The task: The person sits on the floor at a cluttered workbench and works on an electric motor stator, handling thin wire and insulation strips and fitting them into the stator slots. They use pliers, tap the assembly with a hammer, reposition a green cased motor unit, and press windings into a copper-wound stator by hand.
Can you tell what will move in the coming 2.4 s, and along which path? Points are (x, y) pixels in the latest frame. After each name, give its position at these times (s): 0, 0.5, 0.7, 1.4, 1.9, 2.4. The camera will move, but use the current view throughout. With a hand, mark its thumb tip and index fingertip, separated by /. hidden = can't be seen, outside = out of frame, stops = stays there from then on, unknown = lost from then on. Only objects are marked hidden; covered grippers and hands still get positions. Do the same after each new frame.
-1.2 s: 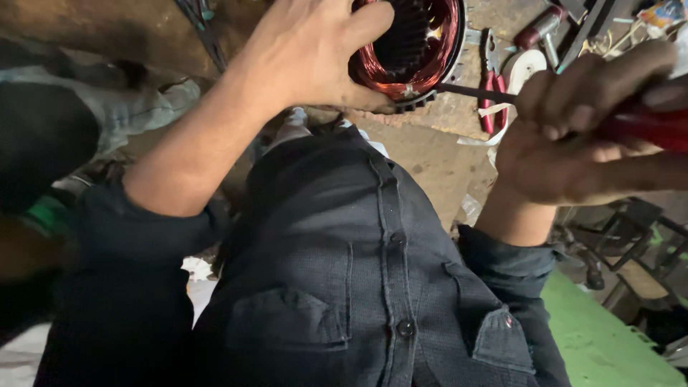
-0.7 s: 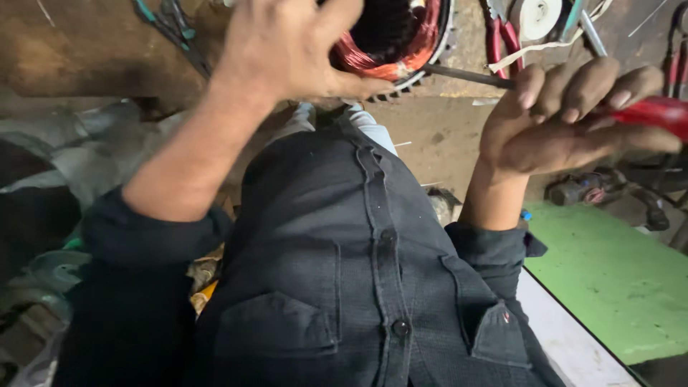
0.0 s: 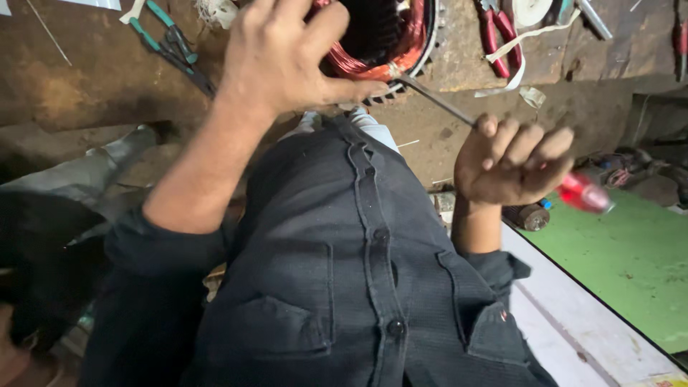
red-handled screwdriver: (516, 157) (543, 63) (538, 158) (584, 130) (526, 193) (540, 111)
left hand: (365, 92)/(327, 21) (360, 79)/(328, 8) (361, 91)/(334, 10) (356, 88)/(338, 8) (357, 94)/(336, 14) (359, 82)/(329, 9)
right hand: (585, 155)/(544, 156) (593, 65)/(527, 75) (527, 157)/(507, 159) (593, 121)/(551, 114) (520, 194)/(490, 170) (518, 91)/(501, 115)

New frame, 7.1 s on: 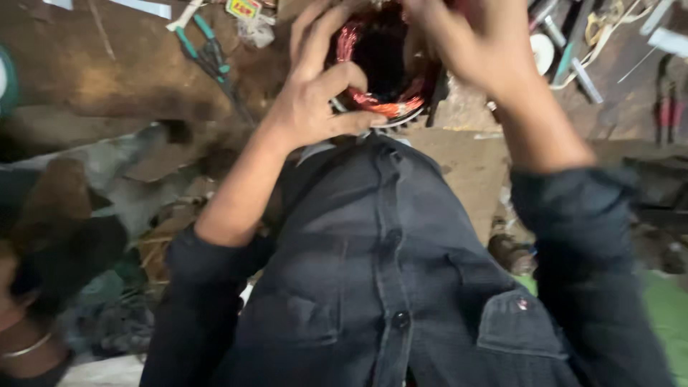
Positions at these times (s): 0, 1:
copper-wound motor stator: (382, 65) (402, 51)
left hand: (378, 112)/(358, 78) (389, 102)/(376, 87)
right hand: outside/(420, 5) (557, 131)/(538, 137)

